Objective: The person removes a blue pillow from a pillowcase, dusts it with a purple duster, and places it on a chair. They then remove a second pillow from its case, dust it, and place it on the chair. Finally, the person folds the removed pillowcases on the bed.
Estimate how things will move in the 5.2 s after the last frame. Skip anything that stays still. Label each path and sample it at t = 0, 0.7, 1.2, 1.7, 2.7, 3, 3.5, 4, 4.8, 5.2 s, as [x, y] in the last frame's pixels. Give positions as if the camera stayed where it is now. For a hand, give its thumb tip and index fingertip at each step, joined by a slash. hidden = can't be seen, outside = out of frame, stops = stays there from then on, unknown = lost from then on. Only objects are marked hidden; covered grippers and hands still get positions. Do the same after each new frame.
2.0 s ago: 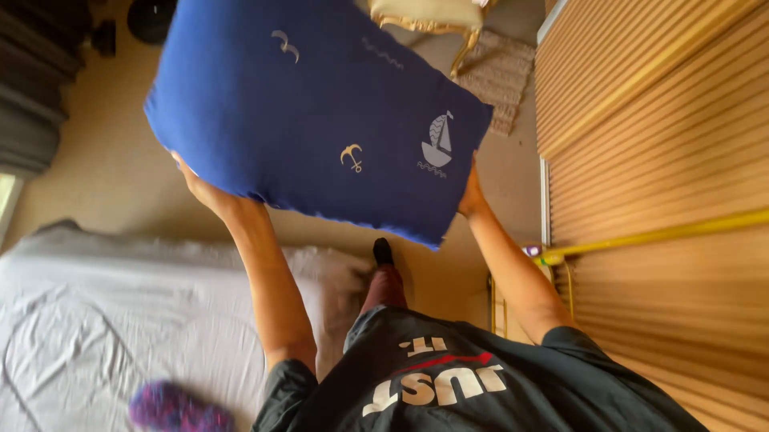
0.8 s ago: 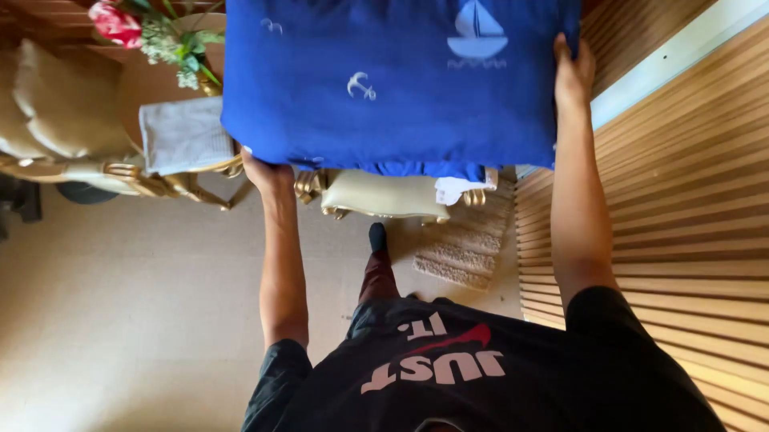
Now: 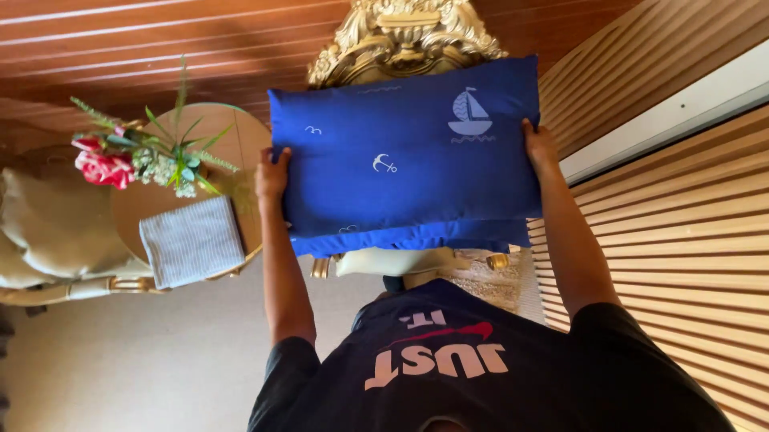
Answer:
blue nautical-print pillow: [406, 146] [348, 139] [348, 139] hidden hidden hidden hidden hidden hidden hidden
left hand: [289, 148]/[274, 149] [196, 288]/[208, 288] outside outside outside outside outside outside outside outside
right hand: [523, 116]/[528, 130] [318, 184]/[308, 178] outside outside outside outside outside outside outside outside

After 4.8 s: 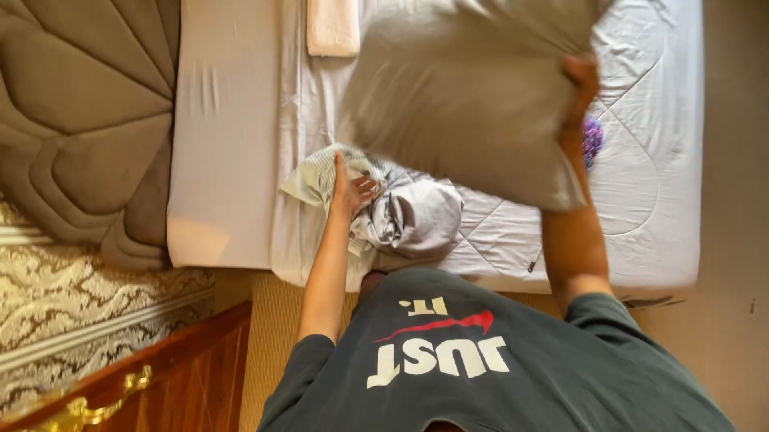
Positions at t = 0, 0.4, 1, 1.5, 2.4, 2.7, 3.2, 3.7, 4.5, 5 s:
blue nautical-print pillow: hidden hidden [413, 78] [417, 118] [345, 150] [357, 125] [429, 107] [455, 116] [442, 119] [382, 59]
grey pillowcase: [469, 96] [371, 89] [423, 115] [441, 163] [399, 155] [408, 165] [424, 159] [438, 177] [455, 176] [470, 125]
left hand: [332, 156]/[368, 173] [330, 137]/[326, 132] [396, 99]/[354, 84] [378, 172]/[381, 165] [384, 113]/[400, 88] [401, 88]/[414, 74] [396, 145]/[377, 125] [392, 188]/[393, 172] [447, 97]/[433, 99] [304, 44]/[302, 31]
right hand: [566, 62]/[552, 17] [506, 155]/[505, 157] [454, 96]/[451, 84] [445, 67]/[477, 30] [421, 67]/[431, 75] [440, 62]/[441, 69] [477, 29]/[492, 56] [555, 16]/[551, 46] [508, 89]/[518, 65] [494, 20]/[511, 6]

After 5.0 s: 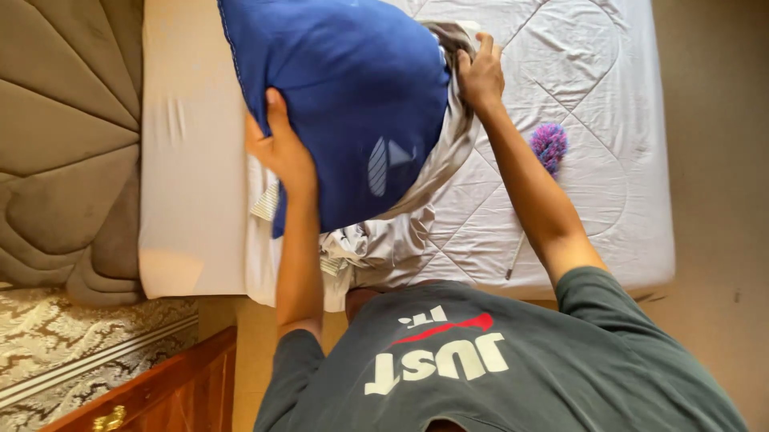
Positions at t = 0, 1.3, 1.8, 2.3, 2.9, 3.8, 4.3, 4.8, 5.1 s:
blue nautical-print pillow: [348, 102] [374, 176] [371, 143] [245, 125] [329, 79] [480, 161] [488, 150] [461, 141] [425, 159]
grey pillowcase: [447, 150] [447, 93] [494, 90] [434, 165] [320, 189] stops
purple duster: [547, 150] [547, 150] [547, 150] [547, 150] [547, 150] [572, 150] [579, 128] [468, 154] [524, 66]
left hand: [270, 94]/[268, 80] [421, 158]/[400, 151] [316, 171]/[290, 177] [225, 175]/[178, 186] [293, 108]/[284, 103] [443, 224]/[418, 220] [443, 208]/[433, 212] [407, 169]/[403, 172] [367, 169]/[356, 166]
right hand: [462, 51]/[477, 37] [459, 94]/[460, 89] [566, 45]/[563, 41] [394, 153]/[386, 143] [457, 141]/[456, 135] [540, 216]/[548, 220] [552, 206]/[550, 210] [498, 211]/[493, 206] [506, 144]/[502, 147]

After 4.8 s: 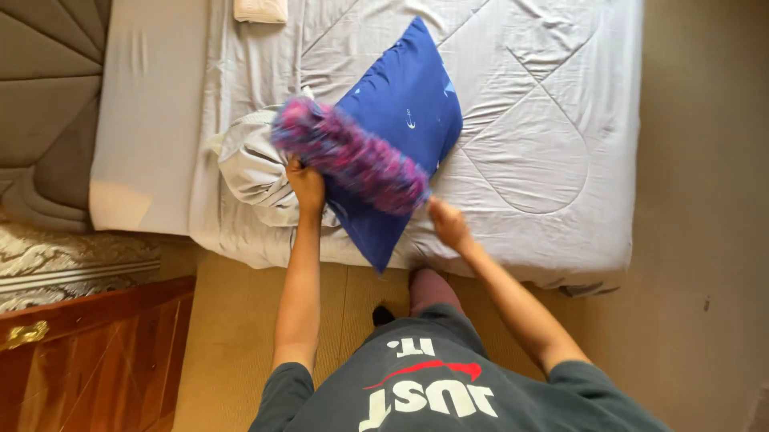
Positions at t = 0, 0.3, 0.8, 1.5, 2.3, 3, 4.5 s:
blue nautical-print pillow: [390, 126] [345, 144] [345, 138] [342, 150] [316, 149] [304, 132] [376, 114]
purple duster: [354, 156] [418, 51] [405, 26] [263, 28] [246, 72] [208, 138] [219, 19]
left hand: [326, 153]/[321, 156] [276, 150]/[261, 146] [270, 142]/[234, 119] [264, 140]/[256, 131] [258, 123]/[227, 144] [218, 145]/[201, 142] [287, 79]/[280, 82]
right hand: [432, 206]/[429, 199] [451, 131]/[448, 134] [461, 108]/[462, 113] [408, 130]/[405, 128] [361, 152]/[358, 143] [373, 170]/[368, 164] [398, 45]/[401, 41]

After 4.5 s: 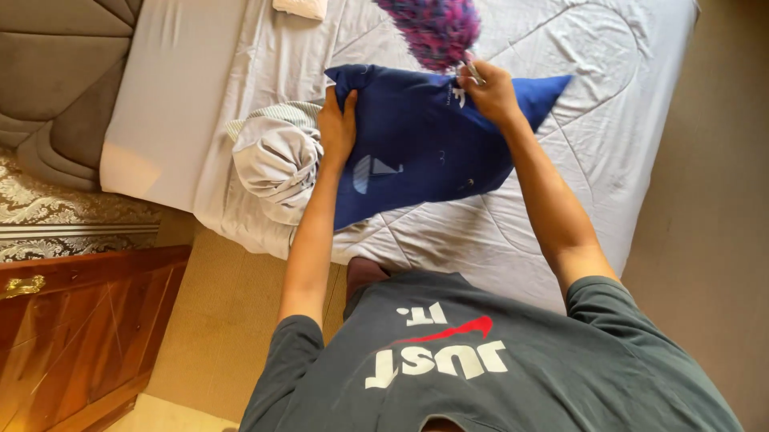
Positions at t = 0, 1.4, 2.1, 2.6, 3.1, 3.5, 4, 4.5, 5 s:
blue nautical-print pillow: [427, 138] [363, 124] [402, 92] [419, 145] [428, 155] [365, 120] [373, 140] [356, 176] [369, 168]
purple duster: [435, 26] [378, 95] [502, 64] [424, 152] [396, 159] [459, 154] [387, 105] [426, 138] [400, 135]
left hand: [355, 93]/[345, 95] [294, 100]/[293, 92] [350, 43]/[337, 49] [339, 184]/[345, 187] [367, 182]/[362, 184] [327, 132]/[319, 118] [344, 172]/[341, 160] [286, 205]/[259, 204] [322, 169]/[300, 170]
right hand: [457, 82]/[461, 79] [433, 164]/[435, 163] [499, 128]/[486, 130] [452, 195]/[455, 203] [439, 199]/[440, 207] [471, 196]/[471, 205] [430, 165]/[428, 168] [463, 182]/[466, 193] [434, 191]/[435, 198]

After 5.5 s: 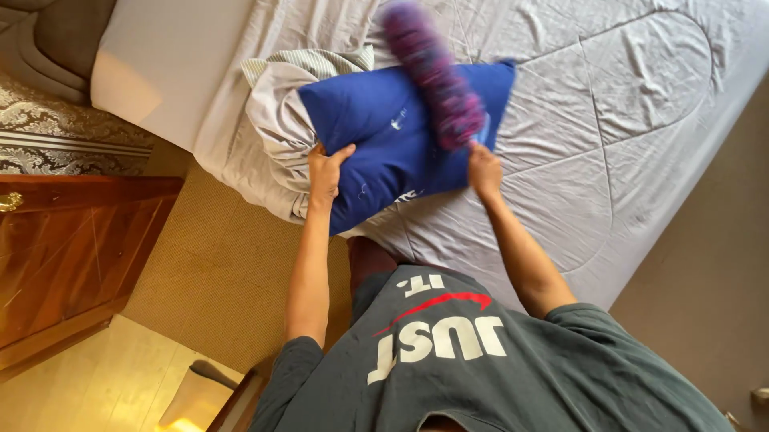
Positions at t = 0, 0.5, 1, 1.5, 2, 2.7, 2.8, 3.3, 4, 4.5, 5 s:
blue nautical-print pillow: [399, 138] [398, 130] [380, 132] [383, 138] [344, 95] [424, 88] [421, 102] [454, 107] [435, 109] [431, 109] [410, 111]
purple duster: [434, 77] [359, 117] [336, 150] [372, 117] [479, 75] [500, 41] [504, 41] [509, 42] [421, 71] [365, 84] [395, 71]
left hand: [358, 143]/[344, 132] [340, 138]/[328, 129] [328, 115]/[321, 114] [326, 102]/[329, 108] [286, 133]/[302, 121] [364, 133]/[335, 115] [376, 91]/[332, 59] [354, 77]/[359, 83] [337, 93]/[352, 99] [348, 82]/[358, 94] [322, 91]/[334, 97]
right hand: [477, 150]/[473, 155] [435, 169]/[436, 173] [427, 186]/[431, 191] [444, 183]/[442, 193] [475, 117]/[470, 136] [463, 113]/[486, 106] [472, 122]/[488, 108] [479, 96]/[483, 104] [480, 150]/[478, 151] [440, 153]/[440, 162] [452, 152]/[450, 159]

